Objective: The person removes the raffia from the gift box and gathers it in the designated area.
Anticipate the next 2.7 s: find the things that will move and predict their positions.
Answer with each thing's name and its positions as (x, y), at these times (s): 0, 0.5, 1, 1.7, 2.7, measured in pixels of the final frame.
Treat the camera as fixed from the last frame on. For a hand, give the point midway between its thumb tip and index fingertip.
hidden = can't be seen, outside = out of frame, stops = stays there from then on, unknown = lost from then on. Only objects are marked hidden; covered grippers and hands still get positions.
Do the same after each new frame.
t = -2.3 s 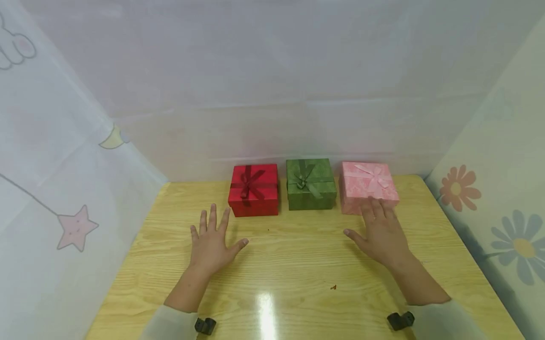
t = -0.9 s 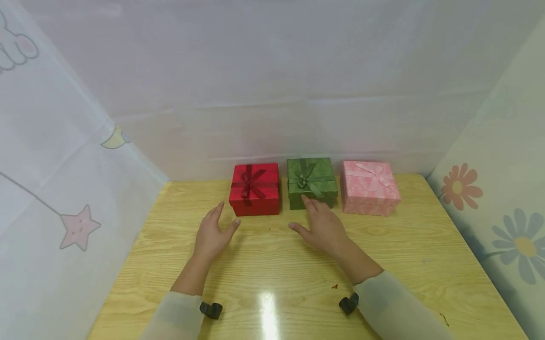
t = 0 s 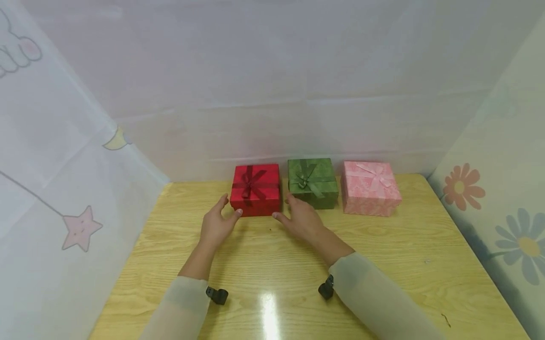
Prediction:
right hand: (272, 202) (269, 198) (269, 196) (270, 193) (273, 188)

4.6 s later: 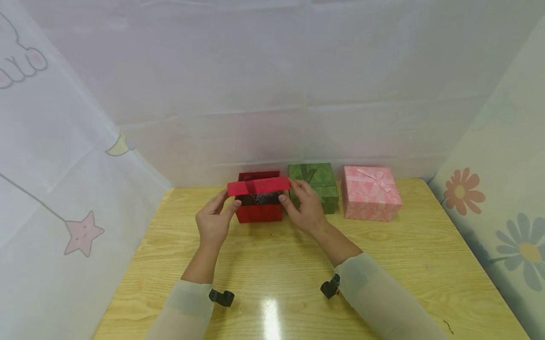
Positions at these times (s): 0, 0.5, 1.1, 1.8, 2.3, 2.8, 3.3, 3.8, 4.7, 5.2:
red gift box lid with ribbon bow: (258, 187) (258, 180) (256, 187) (255, 195) (254, 198) (248, 200) (237, 203) (225, 206) (206, 212) (205, 216)
left hand: (228, 195) (229, 195) (226, 196) (219, 200) (220, 209) (217, 212) (206, 215) (195, 218) (177, 225) (176, 229)
right hand: (276, 187) (276, 185) (273, 188) (272, 191) (270, 202) (264, 207) (253, 210) (241, 213) (223, 219) (220, 224)

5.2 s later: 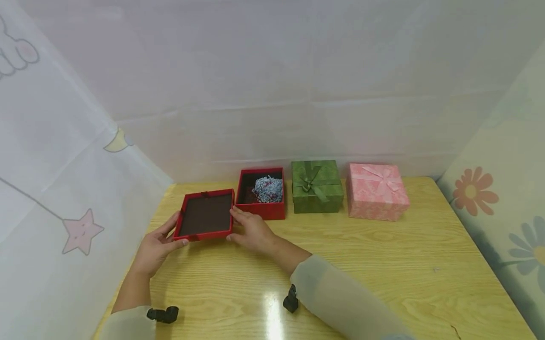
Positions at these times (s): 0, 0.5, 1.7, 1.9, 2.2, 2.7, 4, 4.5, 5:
bunch of light blue raffia: (268, 190) (268, 190) (268, 190) (268, 190) (268, 190) (268, 190) (268, 190) (268, 190) (255, 188)
left hand: (176, 227) (180, 229) (183, 231) (182, 231) (183, 224) (200, 210) (234, 194) stops
right hand: (222, 223) (221, 227) (223, 231) (224, 229) (225, 228) (229, 223) (252, 190) (257, 185) (257, 183)

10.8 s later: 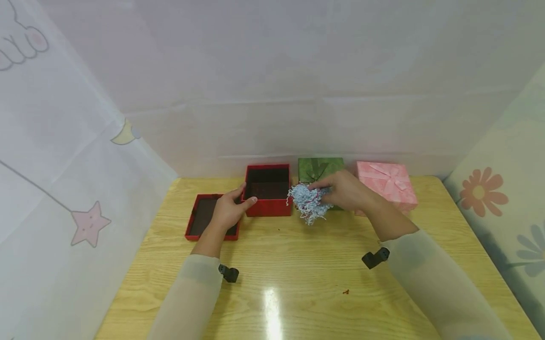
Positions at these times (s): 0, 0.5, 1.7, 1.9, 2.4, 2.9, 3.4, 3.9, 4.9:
bunch of light blue raffia: (309, 202) (318, 209) (342, 218) (347, 222) (362, 228) (379, 234) (405, 238) (424, 239) (429, 237)
right hand: (308, 196) (316, 203) (341, 214) (347, 216) (363, 222) (379, 227) (403, 233) (422, 234) (422, 229)

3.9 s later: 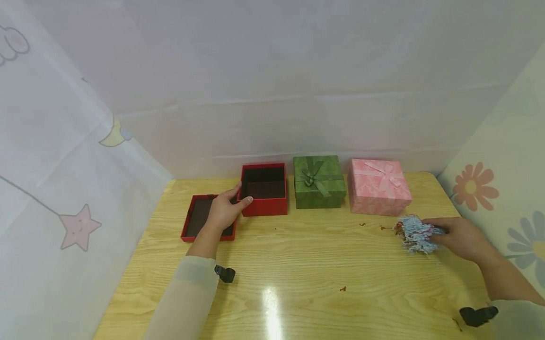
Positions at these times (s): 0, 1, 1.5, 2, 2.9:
right hand: (417, 229) (417, 225) (416, 212) (394, 198) (348, 189)

